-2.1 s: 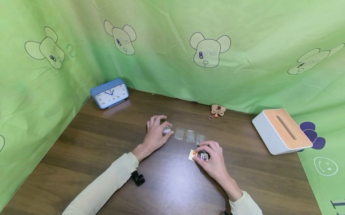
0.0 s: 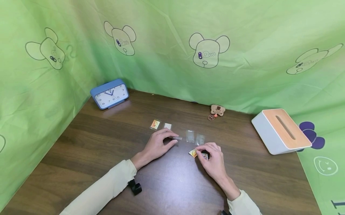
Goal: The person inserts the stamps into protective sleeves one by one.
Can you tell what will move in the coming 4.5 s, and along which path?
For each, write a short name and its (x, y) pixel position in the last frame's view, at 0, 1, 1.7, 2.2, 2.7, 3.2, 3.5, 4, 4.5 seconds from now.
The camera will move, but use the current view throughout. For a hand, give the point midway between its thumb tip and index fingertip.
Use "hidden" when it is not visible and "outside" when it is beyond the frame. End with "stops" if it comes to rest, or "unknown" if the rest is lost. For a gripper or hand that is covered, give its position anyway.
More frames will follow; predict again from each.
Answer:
orange and yellow stamp: (193, 153) (191, 150) (188, 147) (186, 143) stops
clear plastic sleeve: (177, 139) (180, 142) (181, 145) stops
left hand: (180, 140) (178, 144) (179, 147) stops
right hand: (199, 152) (199, 150) (195, 148) (194, 146) (192, 146) (191, 146) (190, 146) (188, 144) (191, 144)

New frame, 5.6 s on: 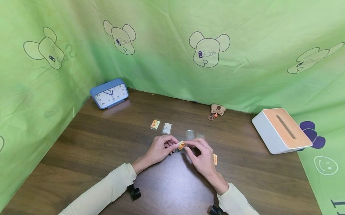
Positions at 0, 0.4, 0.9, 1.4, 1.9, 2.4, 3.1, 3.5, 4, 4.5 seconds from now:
orange and yellow stamp: (181, 146) (182, 144) (182, 145) (181, 148) (182, 148) (182, 147) (179, 142) (179, 137) (178, 133) (178, 134)
clear plastic sleeve: (181, 146) (181, 145) (181, 145) (181, 148) (182, 148) (182, 147) (179, 142) (179, 137) (178, 134) (178, 134)
left hand: (181, 147) (181, 147) (182, 147) (182, 149) (183, 150) (182, 148) (178, 140) (177, 136) (177, 132) (179, 131)
right hand: (187, 146) (189, 146) (188, 147) (187, 151) (187, 150) (188, 147) (194, 146) (204, 148) (209, 153) (209, 156)

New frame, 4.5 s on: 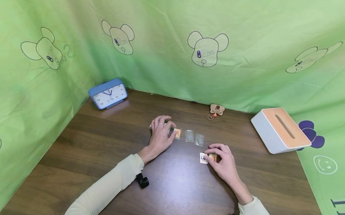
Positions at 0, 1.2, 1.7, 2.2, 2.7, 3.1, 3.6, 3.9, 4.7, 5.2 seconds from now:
white stamp with dark picture: (204, 158) (203, 158) (203, 158) (202, 156) (203, 153) (201, 152) (199, 150) (199, 150) (196, 148) (193, 147)
clear plastic sleeve: (190, 136) (190, 136) (188, 139) (185, 146) (187, 147) stops
left hand: (178, 131) (192, 135) (191, 140) (188, 144) (187, 148) (186, 149) (186, 149) stops
right hand: (208, 156) (207, 157) (208, 157) (208, 156) (208, 152) (207, 153) (205, 152) (205, 151) (204, 149) (201, 149)

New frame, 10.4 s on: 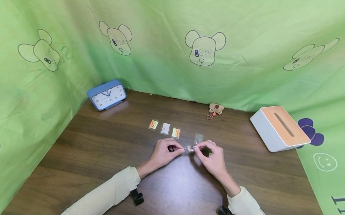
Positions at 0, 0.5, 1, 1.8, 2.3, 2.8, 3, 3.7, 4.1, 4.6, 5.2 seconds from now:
white stamp with dark picture: (191, 149) (191, 147) (190, 149) (189, 146) (187, 147) (186, 148) (185, 149) (186, 150) (186, 149) (187, 146) (188, 139)
clear plastic sleeve: (188, 149) (188, 149) (187, 150) (186, 146) (186, 147) (185, 149) (185, 149) (186, 149) (186, 150) (187, 146) (188, 140)
left hand: (186, 152) (187, 151) (186, 151) (187, 150) (186, 149) (187, 149) (187, 149) (187, 150) (187, 150) (187, 146) (188, 140)
right hand: (198, 150) (198, 150) (196, 150) (195, 147) (195, 149) (193, 150) (192, 151) (192, 150) (194, 149) (204, 148) (213, 154)

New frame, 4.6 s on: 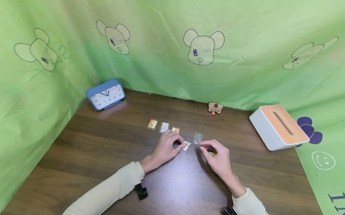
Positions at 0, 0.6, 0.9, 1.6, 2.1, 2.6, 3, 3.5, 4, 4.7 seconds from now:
white stamp with dark picture: (186, 146) (186, 139) (187, 137) stops
clear plastic sleeve: (185, 146) (186, 140) (187, 137) stops
orange and yellow stamp: (212, 154) (212, 154) (211, 157) (211, 157) (211, 157) (209, 159) (209, 159) (210, 159) (209, 157) (202, 153)
clear plastic sleeve: (198, 138) (198, 138) (198, 138) (198, 138) (198, 138) (198, 138) (198, 140) (199, 140) (194, 143) (190, 148)
left hand: (186, 146) (187, 140) (188, 137) (189, 135) (191, 135) (201, 136) (202, 139) (203, 141) (197, 143) (189, 149)
right hand: (203, 147) (212, 153) (215, 156) (216, 158) (215, 158) (214, 158) (214, 157) (214, 157) (213, 154) (208, 155)

